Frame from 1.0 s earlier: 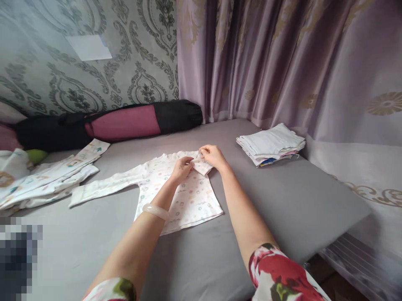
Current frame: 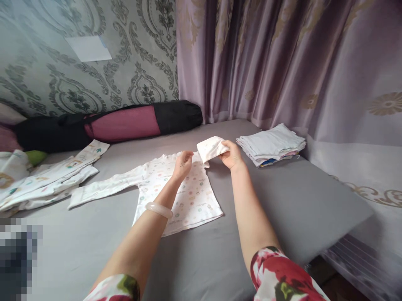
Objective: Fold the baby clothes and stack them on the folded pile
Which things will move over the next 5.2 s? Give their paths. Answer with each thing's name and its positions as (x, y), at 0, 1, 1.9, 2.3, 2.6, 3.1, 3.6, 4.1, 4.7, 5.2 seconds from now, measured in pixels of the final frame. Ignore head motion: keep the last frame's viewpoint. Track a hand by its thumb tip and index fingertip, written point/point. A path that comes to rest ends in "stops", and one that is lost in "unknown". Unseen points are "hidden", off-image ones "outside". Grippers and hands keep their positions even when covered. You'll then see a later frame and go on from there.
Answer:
left hand: (192, 156)/(194, 154) (204, 167)/(200, 156) (176, 160)/(174, 158) (156, 161)/(161, 167) (164, 166)/(159, 162) (155, 168)/(157, 158) (151, 169)/(155, 161) (152, 173)/(155, 164) (152, 174)/(157, 167) (155, 170)/(157, 165)
right hand: (221, 143)/(219, 140) (232, 135)/(226, 133) (198, 142)/(199, 142) (174, 161)/(173, 167) (202, 146)/(197, 153) (205, 144)/(199, 148) (173, 167)/(174, 159) (161, 175)/(164, 166) (180, 166)/(189, 156) (192, 159)/(192, 154)

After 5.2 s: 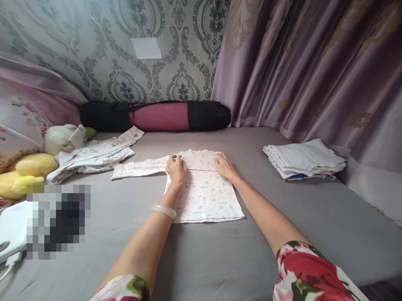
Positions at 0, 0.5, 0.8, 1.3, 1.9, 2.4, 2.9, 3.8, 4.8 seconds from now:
left hand: (182, 162)/(184, 158) (190, 163)/(194, 164) (196, 163)/(193, 159) (196, 162)/(191, 156) (195, 164)/(192, 157) (196, 163)/(190, 157) (193, 161)/(186, 155) (192, 179)/(181, 169) (162, 167)/(165, 166)
right hand: (217, 158)/(216, 154) (219, 152)/(222, 151) (221, 152)/(221, 149) (221, 153)/(220, 151) (200, 161)/(199, 153) (206, 158)/(212, 152) (209, 157)/(215, 151) (186, 161)/(189, 153) (181, 160)/(184, 153)

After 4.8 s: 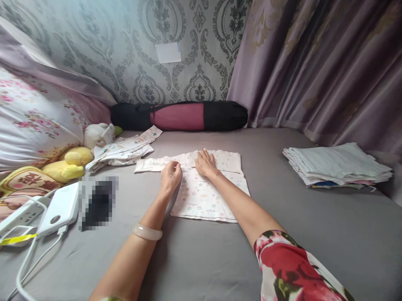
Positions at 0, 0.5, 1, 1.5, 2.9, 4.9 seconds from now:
left hand: (178, 164)/(180, 164) (144, 164)/(135, 164) (145, 168)/(140, 166) (146, 137)/(144, 137) (204, 158)/(207, 159) (196, 155)/(191, 152)
right hand: (196, 159)/(198, 152) (186, 163)/(188, 156) (184, 164)/(188, 156) (181, 166)/(188, 155) (227, 148)/(215, 154) unknown

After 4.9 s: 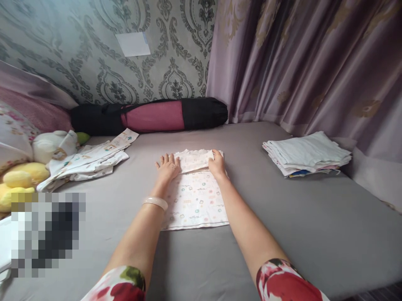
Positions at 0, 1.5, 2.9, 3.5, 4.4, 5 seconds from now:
left hand: (177, 158)/(172, 154) (188, 164)/(184, 157) (177, 167)/(173, 159) (192, 181)/(192, 169) (192, 217)/(194, 193) (180, 201)/(179, 184)

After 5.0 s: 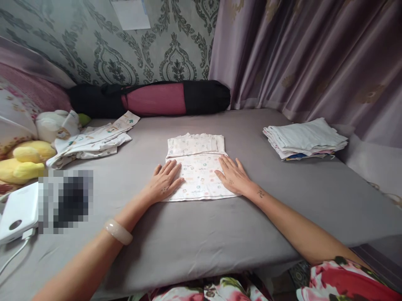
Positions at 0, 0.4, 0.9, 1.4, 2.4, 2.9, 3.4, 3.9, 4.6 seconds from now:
white patterned long-sleeve baby shirt: (197, 166) (197, 167) (197, 167) (197, 166) (196, 155) (197, 152) (197, 149) stops
left hand: (183, 179)/(181, 165) (179, 183)/(176, 169) (164, 190)/(156, 193) (165, 194)/(155, 201) (166, 159)/(162, 155) (167, 147)/(168, 147) (168, 140)/(169, 141) stops
right hand: (215, 171)/(218, 159) (223, 175)/(222, 164) (235, 181)/(239, 186) (234, 187)/(241, 192) (232, 160)/(232, 152) (227, 141)/(225, 144) (223, 137)/(224, 139) (222, 135)/(223, 137) (225, 138)/(224, 138)

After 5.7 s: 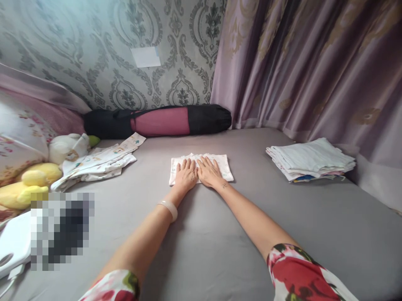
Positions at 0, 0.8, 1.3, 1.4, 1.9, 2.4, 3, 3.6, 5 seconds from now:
left hand: (196, 169)/(194, 162) (193, 168)/(193, 161) (197, 168)/(195, 159) (197, 169)/(196, 161) (194, 166)/(192, 160) (192, 168)/(187, 161) (186, 167)/(181, 161) (182, 166)/(177, 161) (188, 168)/(183, 161)

